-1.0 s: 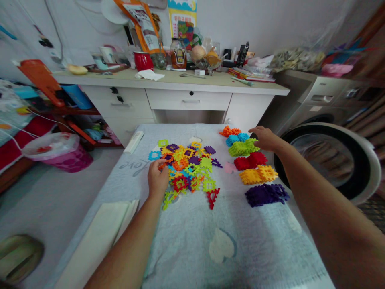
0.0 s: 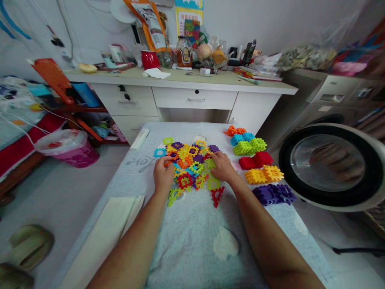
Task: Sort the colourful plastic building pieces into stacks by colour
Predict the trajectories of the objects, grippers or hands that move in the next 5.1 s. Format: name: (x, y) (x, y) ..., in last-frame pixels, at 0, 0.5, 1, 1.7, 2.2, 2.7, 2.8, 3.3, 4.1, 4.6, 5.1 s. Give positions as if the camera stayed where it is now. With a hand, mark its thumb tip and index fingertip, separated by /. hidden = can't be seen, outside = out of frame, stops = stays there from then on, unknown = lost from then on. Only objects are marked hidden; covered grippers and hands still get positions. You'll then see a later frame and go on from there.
lime green square piece: (210, 162) (210, 164) (246, 141) (247, 144) hidden hidden hidden hidden hidden hidden hidden
lime green square piece: (213, 183) (213, 183) (213, 183) (213, 183) (213, 183) (213, 180) (213, 179) (215, 173) (213, 184) (249, 143) (248, 143)
right hand: (214, 169)/(208, 157) (213, 168)/(208, 157) (247, 146)/(240, 136) (247, 149)/(241, 141) (219, 173)/(214, 162) (212, 187)/(209, 176) (212, 187)/(209, 173) (215, 174)/(215, 173) (212, 193)/(210, 178) (245, 149)/(242, 138) (245, 148)/(243, 139)

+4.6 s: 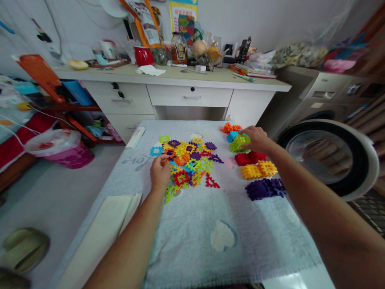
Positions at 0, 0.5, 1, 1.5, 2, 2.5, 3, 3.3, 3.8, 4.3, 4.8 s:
red square piece: (181, 178) (181, 178) (181, 178) (181, 178) (181, 178) (182, 183) (184, 185) (208, 176) (250, 155) (247, 155) hidden
left hand: (167, 163)/(168, 157) (167, 163)/(168, 157) (167, 163)/(168, 157) (158, 159)/(160, 155) (168, 159)/(168, 157) (160, 157)/(163, 156) (170, 160)/(171, 157) (168, 162)/(169, 159) stops
right hand: (241, 146)/(238, 135) (241, 144)/(238, 135) (228, 150)/(224, 140) (188, 184)/(188, 162) (196, 176)/(189, 159) (181, 189)/(177, 178) (184, 192)/(178, 179) (209, 182)/(200, 171) (247, 159)/(241, 151) (245, 160)/(240, 153) (230, 167)/(226, 157)

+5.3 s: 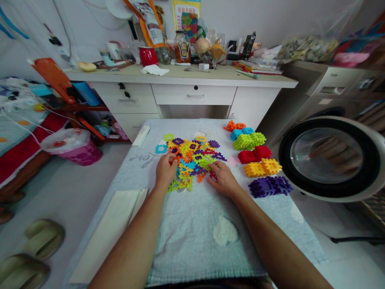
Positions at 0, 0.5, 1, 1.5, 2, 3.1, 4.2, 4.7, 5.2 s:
lime green square piece: (206, 162) (206, 162) (206, 162) (205, 163) (200, 163) (246, 137) hidden hidden hidden
right hand: (208, 178)/(207, 167) (209, 174)/(206, 168) (215, 175)/(210, 169) (203, 166)/(200, 160) (199, 167)/(196, 157) (247, 141)/(242, 132) (212, 171)/(211, 166) stops

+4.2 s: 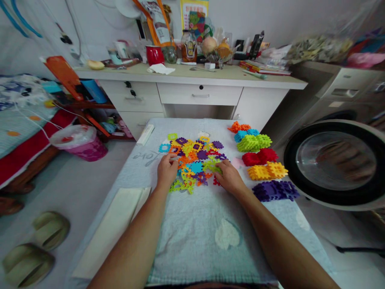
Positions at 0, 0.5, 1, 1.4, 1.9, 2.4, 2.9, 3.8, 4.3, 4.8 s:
yellow square piece: hidden hidden hidden hidden hidden hidden hidden (191, 150) (203, 168) (202, 168)
purple square frame piece: (197, 147) (197, 147) (197, 147) (197, 147) (196, 146) (181, 143) (184, 152) (177, 157) stops
right hand: (216, 172)/(214, 167) (216, 170)/(212, 162) (216, 170)/(213, 165) (216, 169)/(214, 164) (198, 145)/(194, 144) (182, 147)/(179, 141) (188, 155)/(184, 151) (194, 154)/(190, 153) (204, 175)/(201, 170) (207, 173)/(197, 166)

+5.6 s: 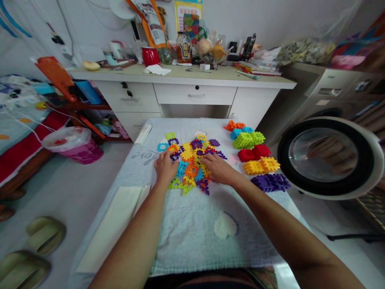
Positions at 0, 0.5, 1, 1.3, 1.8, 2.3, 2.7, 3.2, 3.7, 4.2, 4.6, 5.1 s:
yellow square piece: (205, 167) (205, 167) (210, 166) (210, 167) (242, 158) (256, 163) (256, 164) hidden hidden hidden hidden hidden
purple square piece: hidden hidden (210, 154) (210, 154) (210, 154) (210, 154) (210, 154) (210, 154) (210, 155) (215, 167) (225, 165) (283, 180)
right hand: (208, 173)/(199, 161) (207, 171)/(200, 163) (213, 162)/(206, 161) (208, 171)/(209, 162) (239, 163)/(235, 153) (254, 168)/(249, 158) (255, 168)/(248, 157) (217, 160)/(212, 150) (216, 157)/(211, 153) (218, 173)/(213, 160) (226, 172)/(218, 160) (285, 187)/(274, 173)

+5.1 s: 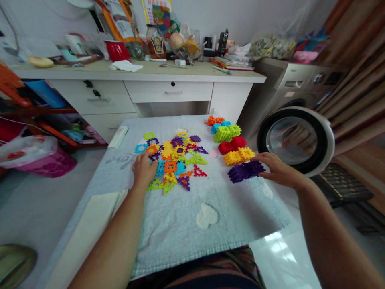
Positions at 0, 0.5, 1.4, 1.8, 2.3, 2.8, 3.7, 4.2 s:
purple square piece: (195, 139) (195, 139) (195, 139) (195, 139) (195, 139) (195, 138) (257, 166) (257, 167)
right hand: (258, 173)/(249, 161) (258, 173)/(248, 161) (185, 187)/(183, 179) (187, 187)/(183, 178) (194, 152)/(191, 149) (194, 142)/(199, 138) (264, 170)/(248, 159) (265, 171)/(249, 155)

